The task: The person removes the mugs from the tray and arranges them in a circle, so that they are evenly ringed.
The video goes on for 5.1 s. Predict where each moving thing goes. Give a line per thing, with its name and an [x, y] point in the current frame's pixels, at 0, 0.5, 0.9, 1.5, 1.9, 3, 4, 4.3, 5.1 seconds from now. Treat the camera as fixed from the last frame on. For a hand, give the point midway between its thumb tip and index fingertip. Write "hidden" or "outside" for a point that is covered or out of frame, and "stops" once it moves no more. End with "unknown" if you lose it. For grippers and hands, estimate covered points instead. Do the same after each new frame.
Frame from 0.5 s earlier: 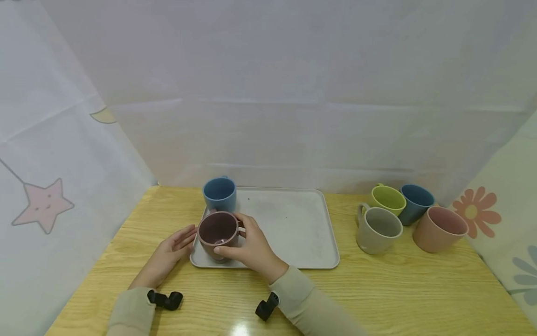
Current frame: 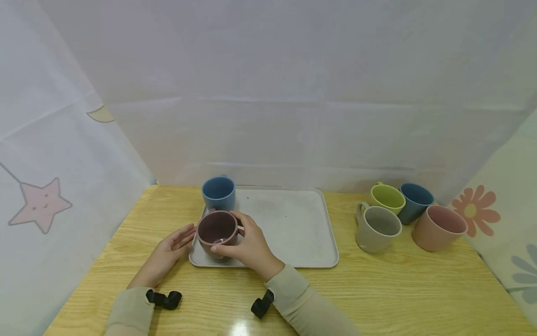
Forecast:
mauve brown mug: [218, 234] [222, 237] [236, 237] [268, 234] [293, 239] [374, 261] [408, 270] [412, 269] [414, 260]
right hand: [212, 229] [217, 231] [232, 230] [266, 228] [290, 232] [375, 253] [411, 255] [417, 255] [427, 251]

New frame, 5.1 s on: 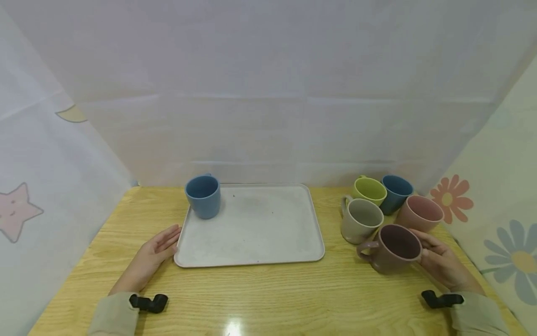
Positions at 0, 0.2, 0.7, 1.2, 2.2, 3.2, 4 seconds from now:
right hand: [408, 240] [408, 238] [396, 222] [365, 205] [236, 201] [199, 189] [203, 193]

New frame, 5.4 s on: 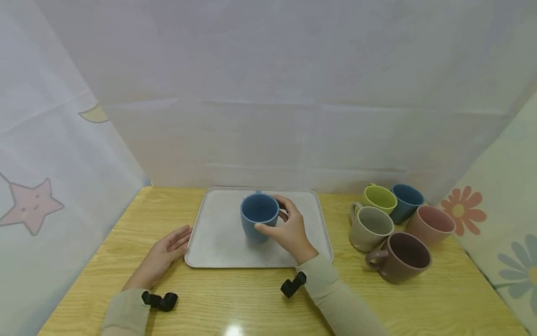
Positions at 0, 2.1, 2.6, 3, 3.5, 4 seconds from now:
light blue mug: [259, 217] hidden [478, 262] [474, 267] [459, 270] [449, 270]

